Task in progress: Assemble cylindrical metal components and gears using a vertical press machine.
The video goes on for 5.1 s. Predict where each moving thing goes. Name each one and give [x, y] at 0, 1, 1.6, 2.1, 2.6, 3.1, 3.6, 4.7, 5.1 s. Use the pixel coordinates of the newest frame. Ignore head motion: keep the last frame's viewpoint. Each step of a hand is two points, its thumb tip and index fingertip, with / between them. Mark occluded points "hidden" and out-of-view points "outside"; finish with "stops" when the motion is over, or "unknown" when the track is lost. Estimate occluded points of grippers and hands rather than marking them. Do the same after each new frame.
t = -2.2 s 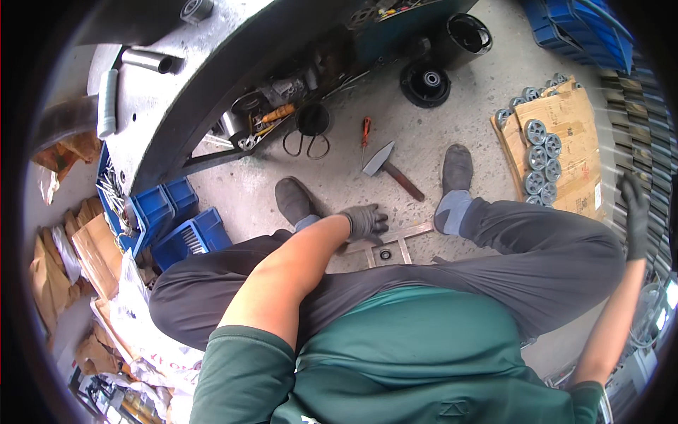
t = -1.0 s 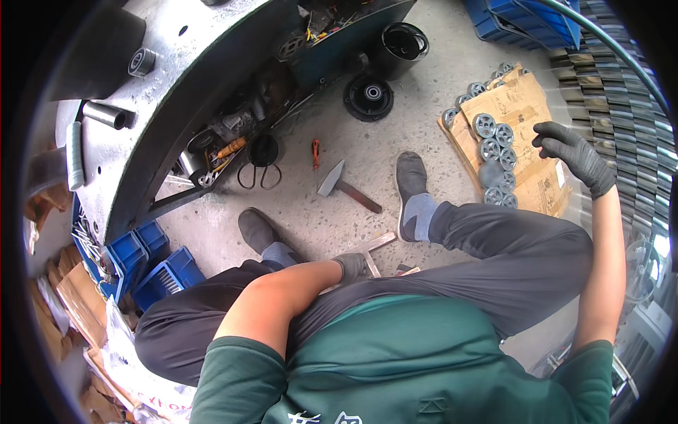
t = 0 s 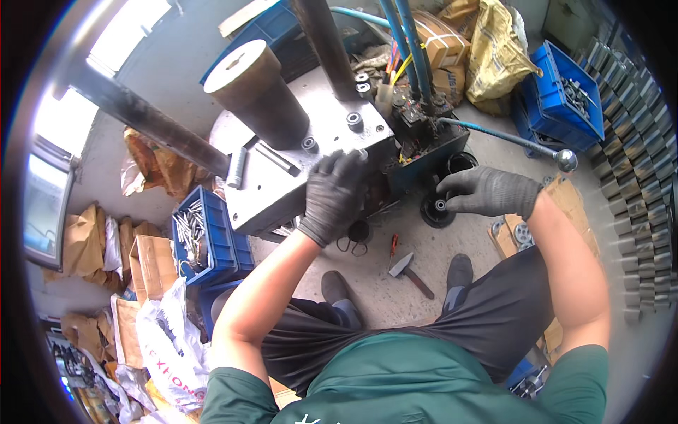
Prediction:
steel shaft: hidden hidden hidden hidden hidden hidden [239, 292] [333, 142] [348, 137]
small ball bearing: [360, 156] [347, 142] [249, 53] [252, 46] stops
small ball bearing: [354, 119] [354, 119] [354, 119] [354, 119] [354, 119] [354, 119] [354, 119] [359, 123] [365, 98]
left hand: [359, 189]/[365, 163] [268, 312]/[268, 310] [337, 331]/[337, 329] [329, 341]/[328, 339] [315, 345]/[312, 344] [332, 333]/[325, 329] [241, 294]/[237, 291] [341, 168]/[349, 164] [344, 165]/[352, 166]
right hand: [450, 206]/[442, 190] [350, 164]/[337, 154] [281, 43]/[261, 46] [418, 133]/[406, 130] [470, 177]/[471, 178] [488, 179]/[487, 178] [460, 186]/[460, 182] [355, 131]/[358, 121] [364, 106]/[367, 98]

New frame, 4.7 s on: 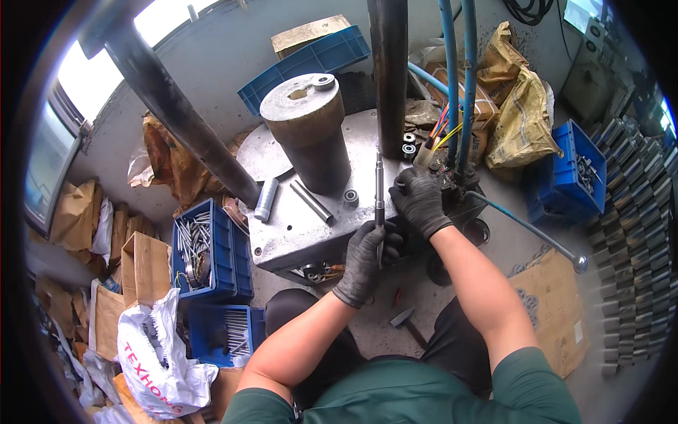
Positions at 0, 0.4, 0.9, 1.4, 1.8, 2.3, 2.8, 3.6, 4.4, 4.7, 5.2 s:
steel shaft: [379, 201] [393, 199] [409, 211] [405, 219] [409, 220] [407, 222] [406, 222] [400, 223] [414, 233] [429, 236] [532, 282]
small ball bearing: [400, 184] [413, 162] [425, 174] [418, 184] [424, 180] [425, 182] [426, 181] [420, 178] [428, 217] [431, 237] hidden
left hand: [383, 230]/[390, 226] [385, 226]/[390, 227] [400, 236]/[401, 235] [396, 237]/[402, 241] [400, 239]/[403, 240] [400, 240]/[403, 242] [393, 240]/[400, 249] [386, 237]/[397, 245] [406, 257]/[407, 255] [415, 265]/[416, 260] [391, 300]/[396, 289]
right hand: [394, 190]/[399, 182] [410, 170]/[412, 161] [433, 175]/[423, 168] [426, 183]/[421, 172] [429, 184]/[424, 175] [422, 189]/[422, 178] [427, 194]/[427, 175] [443, 220]/[438, 200] [438, 204]/[422, 205] [425, 226]/[412, 230] [540, 266]/[534, 274]

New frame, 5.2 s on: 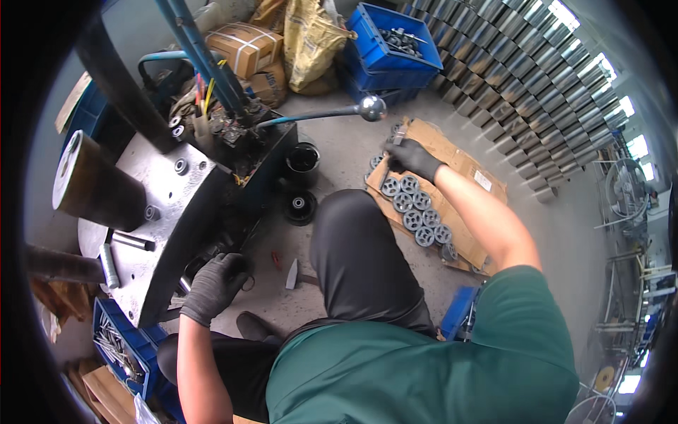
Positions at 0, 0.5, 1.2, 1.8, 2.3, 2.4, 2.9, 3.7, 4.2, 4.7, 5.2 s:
steel shaft: [389, 166] [480, 247] [473, 251] [458, 262] [460, 258] [460, 243] [426, 233] [274, 188] [204, 246] [173, 250] [155, 244]
spoked metal gear: [449, 252] [449, 252] [449, 252] [438, 256] [443, 255] [443, 252] [412, 244] [286, 209] [248, 250] [211, 248] [189, 250]
steel tube sleeve: [131, 241] [131, 241] [131, 241] [131, 241] [131, 241] [131, 241] [131, 241] [131, 241] [131, 241] [119, 246] [91, 203]
small ball bearing: hidden hidden hidden hidden hidden hidden hidden [265, 171] [192, 243] [160, 247] [147, 237]
left hand: [245, 277]/[244, 263] [242, 281]/[244, 266] [241, 280]/[240, 268] [234, 288]/[232, 278] [236, 292]/[234, 280] [235, 295]/[232, 282] [252, 286]/[246, 279] [270, 230]/[265, 204] [220, 238]/[232, 234] [188, 236]/[195, 238] [177, 239]/[176, 239]
right hand: [385, 147]/[385, 158] [491, 238]/[485, 241] [476, 241]/[473, 244] [451, 254]/[456, 252] [447, 248]/[453, 249] [444, 242]/[452, 247] [430, 254]/[434, 242] [283, 203]/[279, 194] [267, 234]/[261, 224] [277, 237]/[273, 228] [271, 226]/[265, 214]

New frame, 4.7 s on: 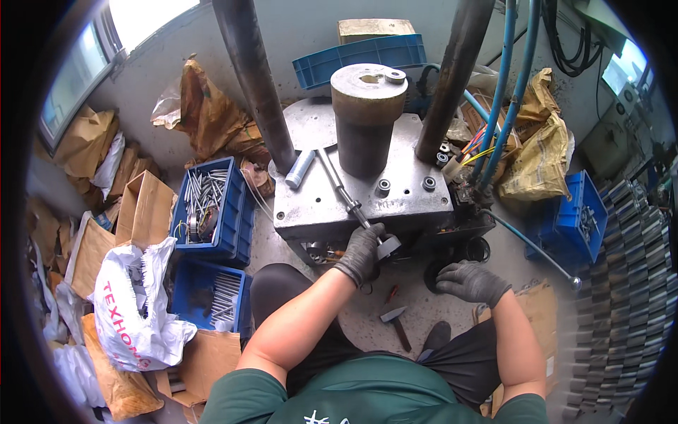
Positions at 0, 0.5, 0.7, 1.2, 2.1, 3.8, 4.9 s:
steel shaft: [361, 219] [372, 209] [362, 164] [350, 118] [351, 50] [370, 52] [370, 47]
spoked metal gear: [388, 248] [387, 238] [380, 196] [372, 150] [361, 75] [377, 74] [378, 74]
steel tube sleeve: [331, 170] [362, 126] [353, 64] [303, 37] [346, 5] [374, 0] [373, 0]
small ball bearing: [354, 206] [371, 198] [359, 149] [337, 93] [352, 42] [367, 42] [367, 41]
blue press lever with ball knob: [532, 244] [532, 244] [532, 244] [532, 244] [532, 244] [511, 254] [509, 253]
left hand: [383, 225]/[385, 231] [395, 225]/[387, 222] [391, 180]/[386, 178] [373, 120]/[372, 122] [369, 61]/[365, 61] [380, 52]/[365, 35] [378, 51]/[363, 36]
right hand: [443, 290]/[441, 280] [443, 279]/[441, 266] [439, 275]/[436, 262] [439, 272]/[436, 259] [440, 301]/[437, 282] [521, 308]/[526, 304] [522, 309]/[525, 302]

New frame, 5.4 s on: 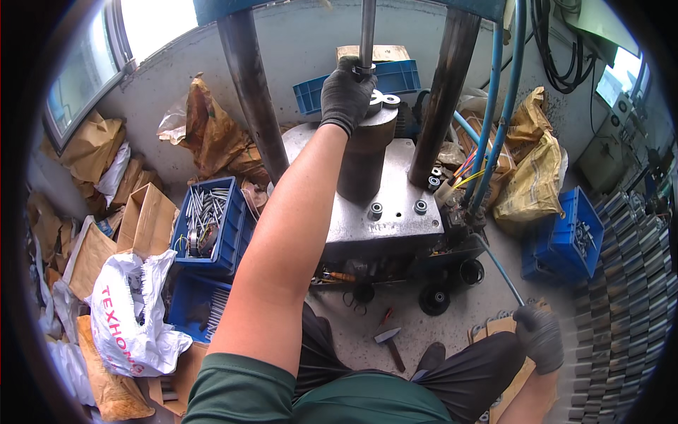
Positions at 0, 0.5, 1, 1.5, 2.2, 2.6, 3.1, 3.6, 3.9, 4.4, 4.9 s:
steel shaft: [364, 76] [367, 79] [366, 84] [361, 87] stops
steel tube sleeve: [368, 32] [369, 35] [368, 35] [363, 44] [366, 46] [365, 45] [366, 45] [364, 42] [362, 51] stops
blue press lever with ball knob: [501, 269] [523, 215] [501, 277] [502, 270] [504, 268] [505, 270] [505, 264] [524, 218] [525, 208] [532, 211] [525, 214]
left hand: [374, 79]/[360, 65] [383, 79]/[370, 69] [372, 68]/[374, 68] [365, 71]/[370, 73] [370, 71]/[373, 76] [371, 73]/[374, 75] [372, 73]/[373, 74] [374, 71]/[371, 76] [336, 62]/[339, 65] [400, 101]/[400, 84] [491, 371]/[495, 349]
right hand: [520, 322]/[518, 314] [570, 159]/[568, 155] [510, 339]/[507, 332] [520, 322]/[516, 310] [523, 321]/[519, 310] [521, 325]/[517, 314] [530, 315]/[525, 301] [562, 166]/[564, 164] [551, 133]/[556, 132] [560, 155]/[563, 141] [563, 162]/[564, 158]

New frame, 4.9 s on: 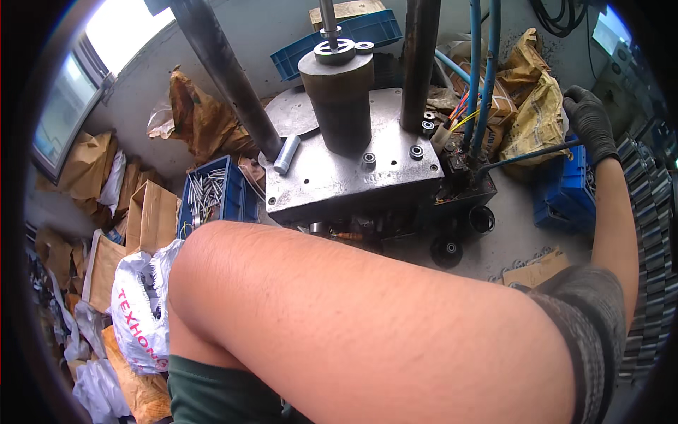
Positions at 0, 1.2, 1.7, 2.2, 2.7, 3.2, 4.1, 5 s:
steel shaft: [333, 41] [333, 41] [333, 41] [333, 41] [333, 41] [329, 37] [337, 43] [314, 42]
spoked metal gear: [335, 50] [335, 50] [335, 50] [335, 50] [335, 50] [341, 53] [343, 58] [323, 41]
steel tube sleeve: [327, 15] [327, 15] [327, 15] [327, 15] [327, 15] outside [329, 1] [242, 49]
small ball bearing: [331, 31] [331, 31] [331, 31] [331, 31] [331, 31] [333, 34] [336, 40] [295, 44]
small ball bearing: [369, 158] hidden [370, 157] [368, 146] [417, 216] [423, 213] [367, 55] hidden
blue press lever with ball knob: [532, 155] [531, 192] [511, 197] [542, 210] stops
left hand: [503, 330]/[506, 303] [382, 155]/[380, 142] [370, 164]/[366, 157] [371, 152]/[364, 148] [419, 214]/[421, 202] [334, 33]/[318, 28] [347, 44]/[338, 34] [308, 29]/[281, 25]
right hand: [566, 97]/[566, 94] [583, 193]/[580, 159] [548, 221]/[543, 201] [424, 246]/[420, 229] [418, 232]/[420, 216] [421, 227]/[424, 215] [369, 61]/[371, 54] [350, 59]/[359, 37]

